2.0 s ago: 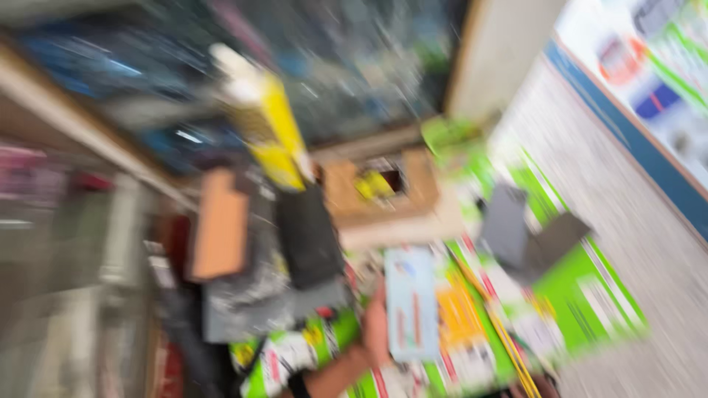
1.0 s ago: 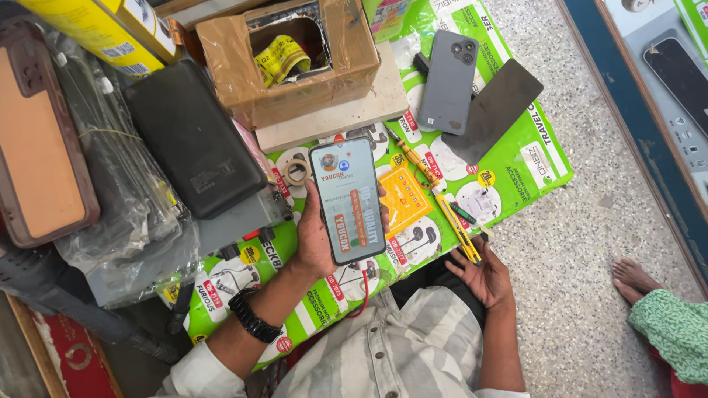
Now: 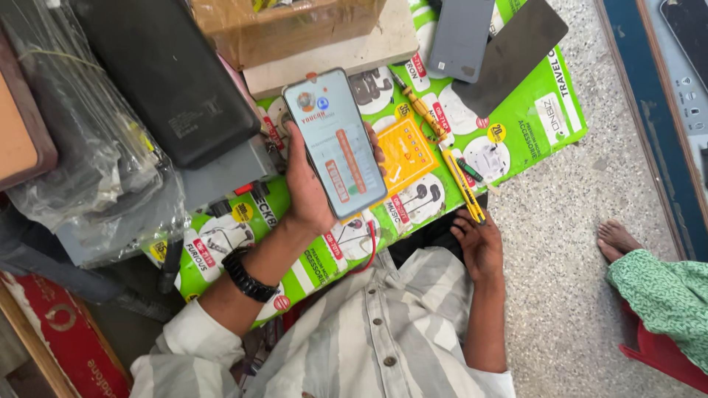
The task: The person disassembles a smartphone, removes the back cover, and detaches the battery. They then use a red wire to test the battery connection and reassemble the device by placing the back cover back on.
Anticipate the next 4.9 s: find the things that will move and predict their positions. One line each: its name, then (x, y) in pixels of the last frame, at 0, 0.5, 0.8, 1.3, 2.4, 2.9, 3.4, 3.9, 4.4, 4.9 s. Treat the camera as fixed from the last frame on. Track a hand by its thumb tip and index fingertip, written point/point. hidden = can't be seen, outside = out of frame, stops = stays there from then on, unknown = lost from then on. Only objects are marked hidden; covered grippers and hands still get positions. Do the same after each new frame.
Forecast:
smartphone with printed screen film: (335, 144) (328, 142) (323, 144) (323, 144) (364, 201) (363, 197) (347, 176) (339, 151) (334, 152) (333, 150)
red charging cable: (373, 245) (373, 245) (365, 240) (374, 249) (392, 264) (387, 274) (393, 279) (397, 265) (392, 262) (385, 264)
left hand: (285, 122)/(368, 126) (277, 124)/(355, 123) (272, 132)/(346, 120) (271, 133)/(343, 119) (296, 170)/(383, 180) (294, 167)/(372, 171) (289, 160)/(366, 155) (292, 173)/(375, 143) (289, 181)/(375, 145) (283, 163)/(380, 140)
right hand: (483, 219)/(474, 207) (386, 231)/(386, 216) (363, 215)/(370, 201) (394, 219)/(382, 208) (406, 235)/(428, 217) (411, 246)/(425, 227) (408, 235)/(419, 228) (404, 228)/(415, 221) (401, 229)/(410, 221) (392, 231)/(403, 224)

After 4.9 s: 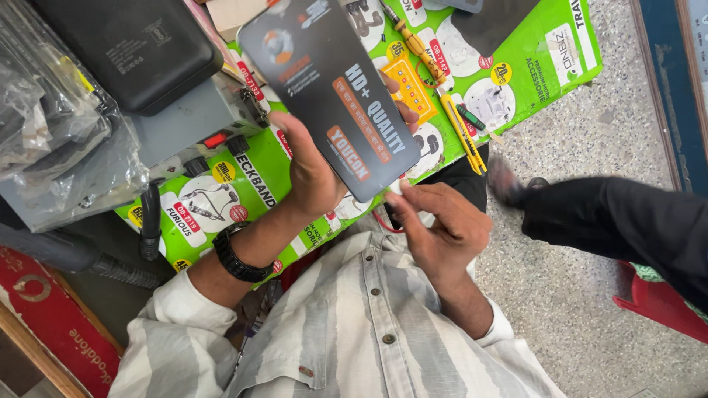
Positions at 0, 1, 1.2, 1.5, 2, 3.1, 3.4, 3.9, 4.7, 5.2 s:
smartphone with printed screen film: (329, 97) (347, 86) (349, 87) (350, 88) (354, 90) (329, 78) (329, 79) (326, 72) (330, 77) (333, 81)
red charging cable: (389, 228) (366, 181) (366, 180) (366, 180) (364, 180) (372, 175) stops
left hand: (270, 110)/(383, 88) (291, 79)/(370, 65) (291, 80)/(370, 65) (293, 81)/(371, 66) (298, 80)/(374, 69) (280, 82)/(359, 67) (278, 79)/(360, 69) (272, 79)/(359, 65) (276, 80)/(361, 70) (281, 82)/(366, 74)
right hand: (392, 194)/(405, 186) (357, 175)/(373, 174) (356, 175)/(374, 174) (356, 175)/(373, 174) (356, 176)/(374, 177) (363, 166)/(371, 153) (360, 167)/(367, 154) (362, 165)/(377, 149) (362, 167)/(372, 152) (366, 167)/(377, 151)

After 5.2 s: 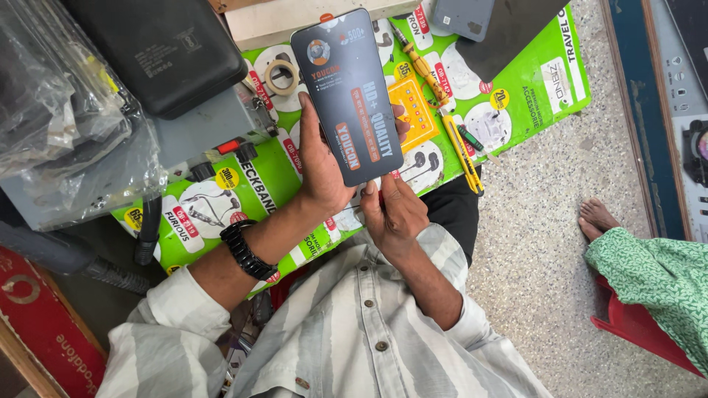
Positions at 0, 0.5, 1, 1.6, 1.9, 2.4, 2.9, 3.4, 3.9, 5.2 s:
smartphone with printed screen film: (347, 97) (346, 98) (337, 89) (335, 92) (331, 92) (329, 94) (328, 99) (337, 99) (353, 110) (381, 125)
red charging cable: (378, 189) (379, 189) hidden hidden hidden hidden hidden hidden hidden (429, 206)
left hand: (298, 96)/(378, 93) (297, 97)/(379, 93) (288, 92)/(368, 78) (369, 109)/(338, 70) (369, 105)/(324, 67) (370, 106)/(322, 73) (371, 106)/(312, 76) (382, 111)/(321, 77) (375, 126)/(332, 71) (402, 151)/(374, 80)
right hand: (372, 180)/(385, 165) (372, 180)/(386, 167) (402, 168)/(419, 145) (388, 170)/(390, 151) (389, 169)/(384, 152) (390, 169)/(385, 155) (386, 167)/(381, 156) (380, 164)/(372, 156) (385, 154)/(382, 146) (426, 112)/(439, 88)

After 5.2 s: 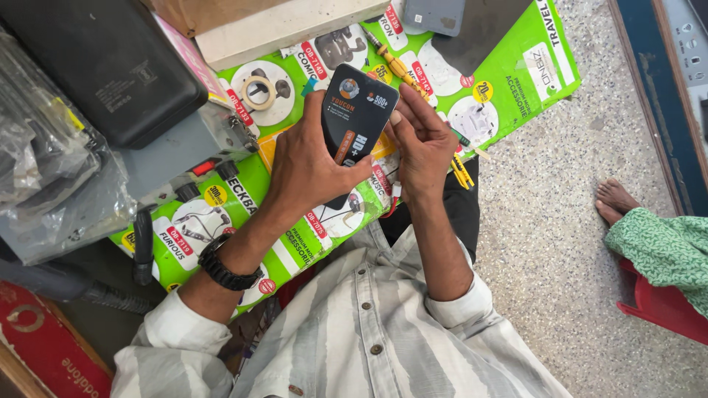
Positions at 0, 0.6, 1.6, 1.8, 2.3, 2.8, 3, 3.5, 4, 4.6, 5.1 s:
smartphone with printed screen film: (348, 133) (334, 146) (327, 160) (329, 167) (326, 173) (339, 163) (394, 94) (302, 121) (311, 133) (308, 130) (330, 148)
left hand: (370, 156)/(332, 90) (348, 178)/(335, 99) (340, 197)/(338, 126) (337, 203)/(341, 128) (330, 205)/(342, 139) (341, 193)/(352, 114) (355, 146)/(291, 53) (333, 125)/(240, 62) (344, 140)/(270, 70) (345, 137)/(270, 62) (355, 154)/(317, 79)
right hand: (394, 115)/(405, 89) (406, 130)/(399, 121) (406, 152)/(406, 147) (402, 149)/(407, 147) (395, 144)/(383, 128) (420, 131)/(413, 127) (484, 111)/(474, 103) (370, 185)/(373, 172) (365, 187)/(362, 180) (364, 182)/(359, 173) (373, 145)/(373, 138)

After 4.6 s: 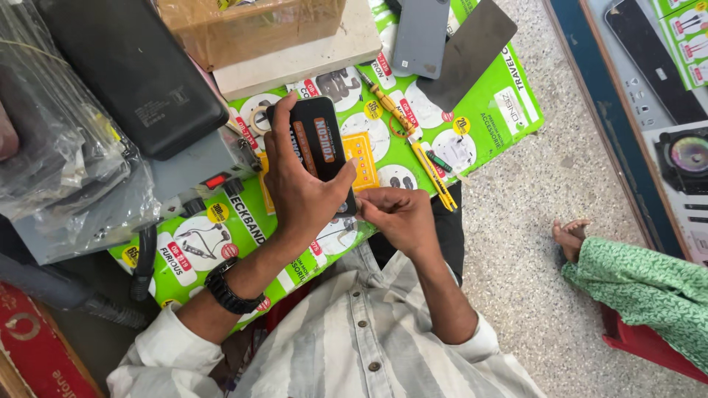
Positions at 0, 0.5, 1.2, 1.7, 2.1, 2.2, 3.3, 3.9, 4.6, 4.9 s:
smartphone with printed screen film: (315, 155) (336, 170) (346, 172) (349, 184) (353, 191) (351, 190) (320, 143) (321, 143) (301, 158) (299, 161)
phone back housing frame: hidden hidden hidden hidden hidden hidden (335, 136) (338, 137) (348, 135) (356, 137)
left hand: (350, 160)/(289, 95) (358, 175)/(328, 110) (369, 188)/(364, 118) (369, 207)/(387, 141) (367, 219)/(372, 122) (364, 219)/(374, 124) (336, 137)/(275, 99) (338, 142)/(267, 98) (268, 134)/(301, 96) (258, 134)/(306, 82)
right hand: (364, 204)/(359, 196) (373, 169)/(373, 163) (397, 146)/(391, 136) (408, 167)/(403, 162) (400, 168)/(381, 143) (395, 164)/(379, 148) (380, 198)/(376, 182) (384, 192)/(383, 179) (375, 199)/(390, 177) (383, 209)/(405, 180)

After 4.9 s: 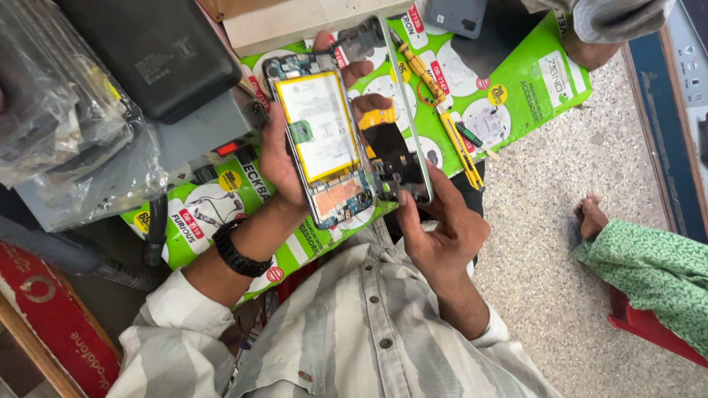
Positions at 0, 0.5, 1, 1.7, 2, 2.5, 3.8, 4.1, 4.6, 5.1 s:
smartphone with printed screen film: (319, 138) (329, 153) (338, 157) (342, 159) (346, 162) (345, 163) (367, 201) (372, 217) stops
phone back housing frame: (384, 114) (394, 137) (401, 139) (402, 132) (407, 136) (404, 135) (419, 83) stops
left hand: (276, 105)/(331, 45) (309, 164)/(339, 50) (337, 186)/(341, 64) (347, 192)/(341, 70) (348, 198)/(350, 73) (341, 185)/(351, 70) (349, 231)/(429, 170) (353, 248)/(422, 194) (352, 247)/(416, 205) (350, 244)/(413, 205)
right hand: (405, 194)/(432, 164) (413, 204)/(450, 174) (401, 194)/(433, 183) (379, 188)/(377, 178) (380, 187)/(375, 178) (407, 175)/(401, 173) (435, 196)/(436, 154) (398, 220)/(405, 202) (396, 222)/(405, 204) (392, 221)/(399, 197)

